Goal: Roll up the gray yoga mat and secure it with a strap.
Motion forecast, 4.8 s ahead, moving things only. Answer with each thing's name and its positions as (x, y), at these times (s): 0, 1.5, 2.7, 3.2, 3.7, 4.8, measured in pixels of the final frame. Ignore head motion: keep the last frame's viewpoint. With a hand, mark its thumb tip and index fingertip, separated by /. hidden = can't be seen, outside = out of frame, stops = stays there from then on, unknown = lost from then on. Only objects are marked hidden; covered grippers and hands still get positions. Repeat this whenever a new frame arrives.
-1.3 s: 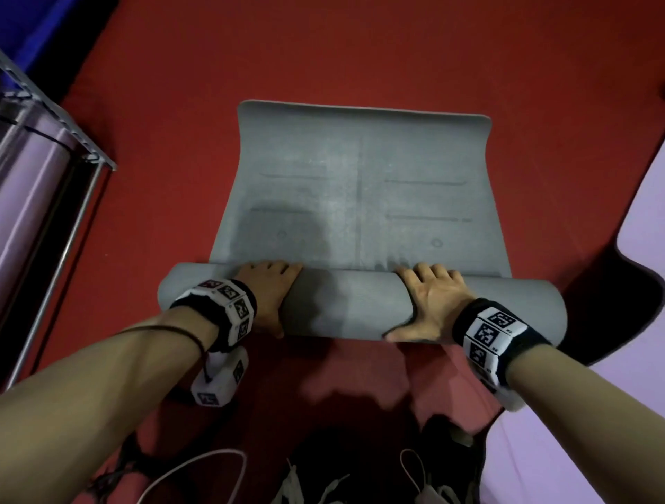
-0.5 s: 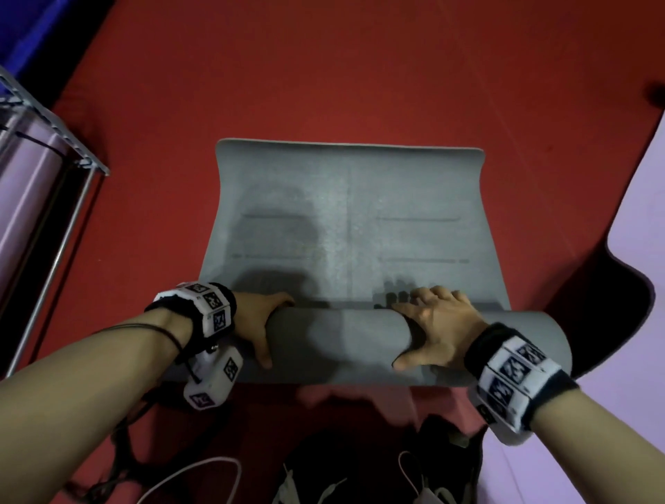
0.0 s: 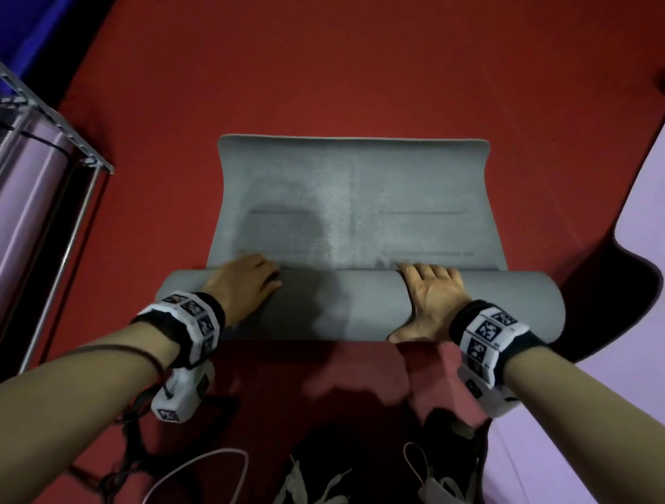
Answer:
gray yoga mat: (355, 279) (357, 298) (363, 314) (361, 295) (360, 283) (367, 301)
left hand: (291, 282)/(278, 270) (281, 313)/(279, 270) (269, 360)/(290, 301) (280, 300)/(280, 251) (279, 325)/(293, 249) (280, 296)/(277, 258)
right hand: (387, 342)/(398, 265) (377, 350)/(388, 283) (393, 362)/(404, 301) (384, 344)/(401, 262) (391, 327)/(401, 259) (402, 298)/(403, 268)

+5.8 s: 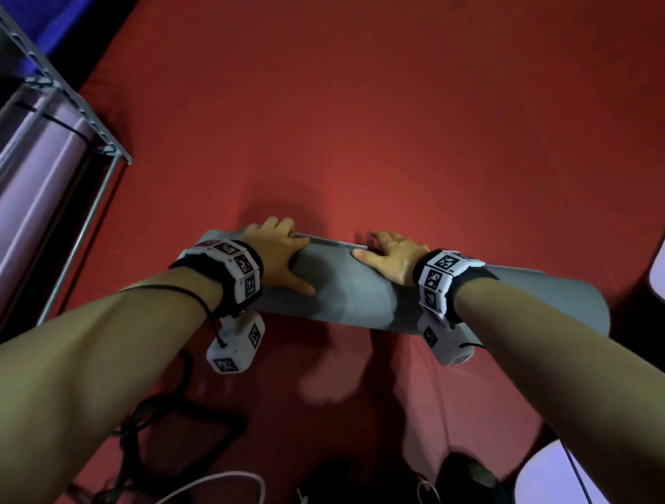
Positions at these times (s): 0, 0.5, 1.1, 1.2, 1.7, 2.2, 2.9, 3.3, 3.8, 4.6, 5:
gray yoga mat: (390, 291) (389, 287) (373, 292) (372, 299) (352, 233) (222, 42) (439, 158) hidden hidden hidden hidden
black cord loop: (166, 382) (166, 382) (166, 382) (166, 382) (166, 382) (135, 372) outside hidden hidden hidden hidden
left hand: (317, 294)/(308, 241) (316, 274)/(296, 242) (311, 293)/(295, 255) (299, 282)/(286, 264) (104, 354)/(104, 346) (197, 370)/(175, 344) outside unknown
right hand: (354, 251)/(371, 233) (347, 248)/(372, 240) (354, 325)/(365, 259) (354, 335)/(363, 268) (347, 302)/(388, 196) (286, 277)/(359, 128) (404, 328)/(496, 159) unknown

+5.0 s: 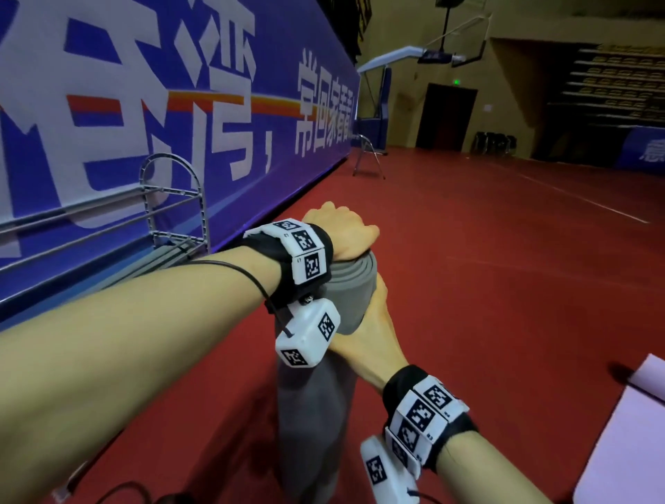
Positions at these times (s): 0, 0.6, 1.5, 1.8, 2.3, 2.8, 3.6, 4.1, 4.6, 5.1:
gray yoga mat: (317, 379) (312, 378) (313, 378) (315, 366) (303, 385) (313, 372) (317, 366) (317, 367) (321, 364) (322, 363)
black cord loop: hidden hidden (322, 243) (252, 225) (326, 279) (335, 268) (346, 277) (342, 311) (330, 326) (332, 327)
left hand: (365, 225)/(353, 237) (360, 209)/(353, 230) (327, 200)/(337, 212) (232, 188)/(259, 155) (348, 288)/(317, 203) (356, 278)/(329, 210) (345, 264)/(327, 203) (345, 232)/(333, 221) (321, 232)/(326, 257) (316, 224)/(323, 242)
right hand: (299, 327)/(358, 261) (304, 338)/(364, 268) (304, 329)/(367, 268) (306, 310)/(373, 263) (288, 318)/(358, 263) (328, 310)/(347, 255) (380, 282)/(387, 257) (380, 272)/(380, 284) (381, 313)/(377, 301) (389, 366)/(379, 343)

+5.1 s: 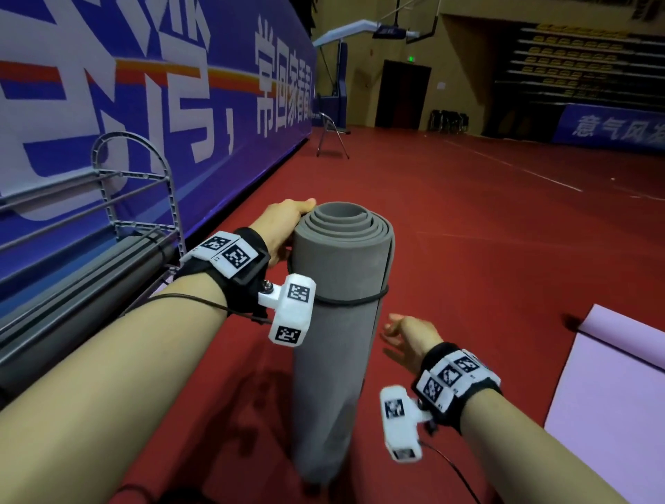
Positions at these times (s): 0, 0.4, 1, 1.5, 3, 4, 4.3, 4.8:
gray yoga mat: (336, 338) (336, 327) (322, 305) (344, 298) (318, 341) (301, 324) (312, 325) (317, 300)
black cord loop: (343, 301) (338, 299) (320, 285) (355, 203) (299, 292) (289, 287) (296, 283) (313, 382)
flat black elastic band: (195, 502) (195, 502) (195, 502) (195, 502) hidden hidden (234, 391) (263, 242)
left hand: (318, 199)/(326, 218) (284, 245)/(311, 250) (322, 417)/(304, 373) (320, 337)/(314, 339) (294, 359)/(291, 338) (234, 460)/(228, 466) (234, 385)/(236, 384) (269, 225)/(279, 204)
right hand: (394, 335)/(383, 314) (378, 338)/(360, 308) (341, 420)/(348, 366) (354, 356)/(355, 339) (334, 346)/(339, 311) (307, 312)/(313, 290) (322, 314)/(326, 293) (328, 245)/(351, 248)

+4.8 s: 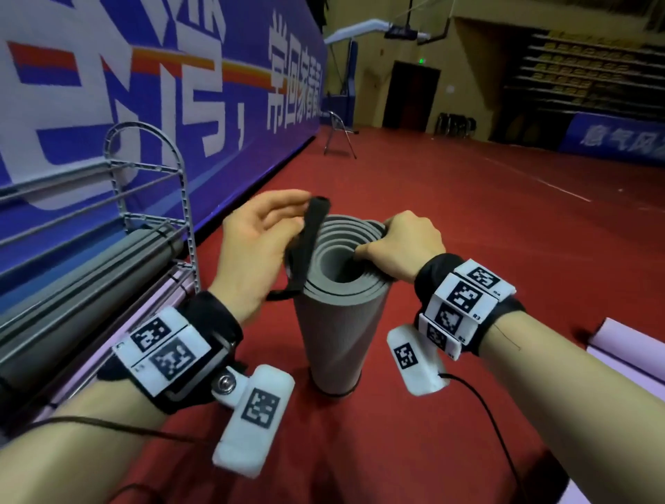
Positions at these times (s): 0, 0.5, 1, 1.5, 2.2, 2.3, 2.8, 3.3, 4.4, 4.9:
gray yoga mat: (341, 307) (335, 319) (338, 308) (341, 318) (345, 324) (343, 322) (343, 318) (355, 316) (343, 310) (352, 312)
black cord loop: (336, 393) (335, 396) (346, 390) (350, 395) (353, 389) (351, 389) (352, 391) (359, 391) stops
flat black elastic band: (304, 247) (332, 250) (328, 215) (360, 219) (346, 310) (344, 309) (350, 308) (368, 312) (340, 313) (359, 318)
left hand: (299, 227)/(313, 205) (351, 258)/(341, 236) (360, 238)/(343, 213) (383, 266)/(371, 223) (380, 292)/(386, 230) (376, 292)/(380, 229) (380, 276)/(369, 215) (400, 269)/(380, 210) (329, 241)/(329, 205) (325, 223)/(338, 215)
right hand: (354, 250)/(377, 253) (370, 215)/(373, 223) (351, 229)/(363, 232) (392, 221)/(398, 237) (368, 252)/(370, 268) (370, 254)/(376, 276) (390, 284)/(385, 255) (409, 279)/(399, 271) (344, 308)/(369, 260) (369, 319)/(386, 259)

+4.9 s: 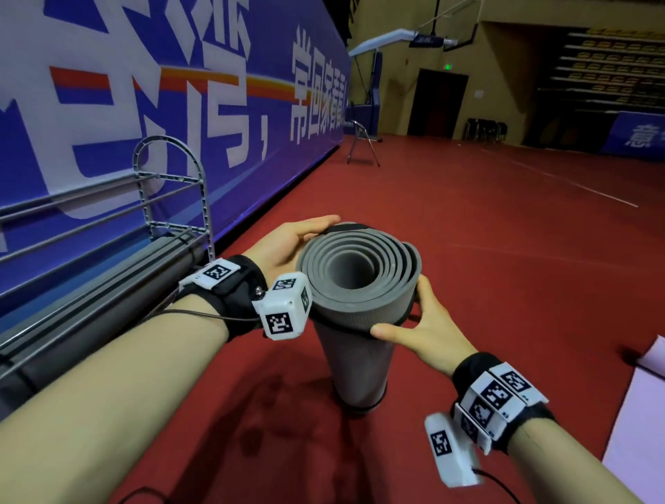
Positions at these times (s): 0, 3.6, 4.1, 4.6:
gray yoga mat: (356, 322) (131, 297) (125, 298) (112, 293)
black cord loop: (359, 407) (106, 191) (120, 185) (111, 185)
flat black elastic band: (353, 330) (125, 286) (117, 314) (99, 304)
left hand: (329, 230)/(344, 221) (80, 288)/(103, 273) (80, 293)/(92, 302) (68, 319)/(72, 285)
right hand: (372, 330)/(394, 267) (135, 281)/(174, 278) (113, 291)/(170, 295) (126, 302)/(140, 303)

